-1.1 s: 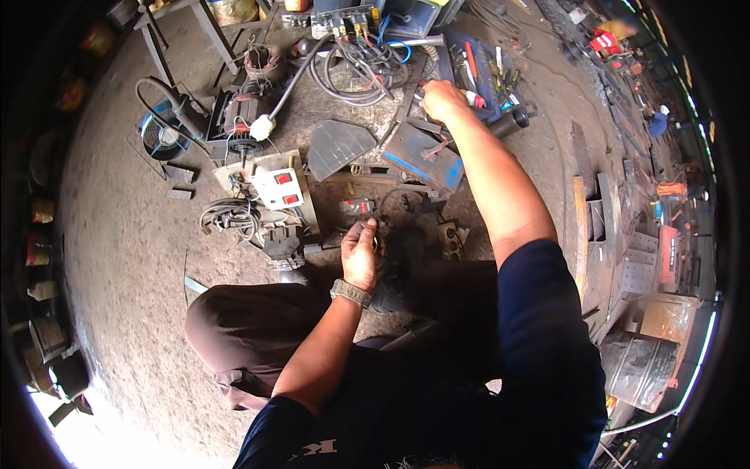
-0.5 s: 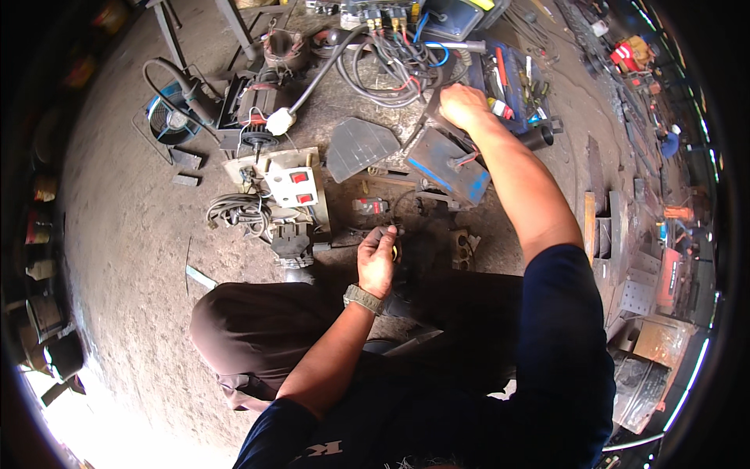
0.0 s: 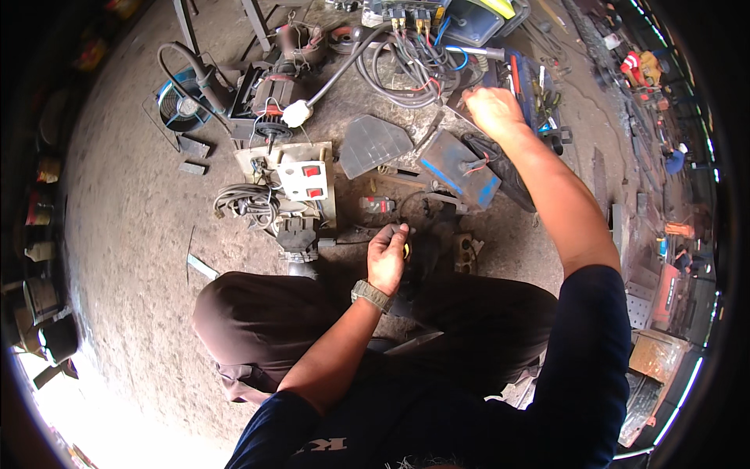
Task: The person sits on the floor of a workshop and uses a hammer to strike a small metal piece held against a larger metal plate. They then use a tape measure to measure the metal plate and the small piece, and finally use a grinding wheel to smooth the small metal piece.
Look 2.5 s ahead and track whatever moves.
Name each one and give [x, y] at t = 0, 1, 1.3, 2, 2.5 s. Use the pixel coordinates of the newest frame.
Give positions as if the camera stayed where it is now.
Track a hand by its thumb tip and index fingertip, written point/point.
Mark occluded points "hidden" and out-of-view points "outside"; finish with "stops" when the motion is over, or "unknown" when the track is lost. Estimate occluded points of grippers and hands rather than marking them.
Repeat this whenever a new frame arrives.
reddish-brown grinding disc: [464, 103] [413, 224] [413, 224] [412, 225] [406, 223]
black and yellow tape measure: [405, 249] [400, 264] [398, 265] [399, 259] [394, 255]
small metal piece: hidden [452, 226] [454, 238] [430, 238] [419, 239]
right hand: [476, 104]/[475, 102] [449, 232]/[445, 233] [453, 245]/[451, 230] [435, 252]/[432, 240] [431, 253]/[422, 240]

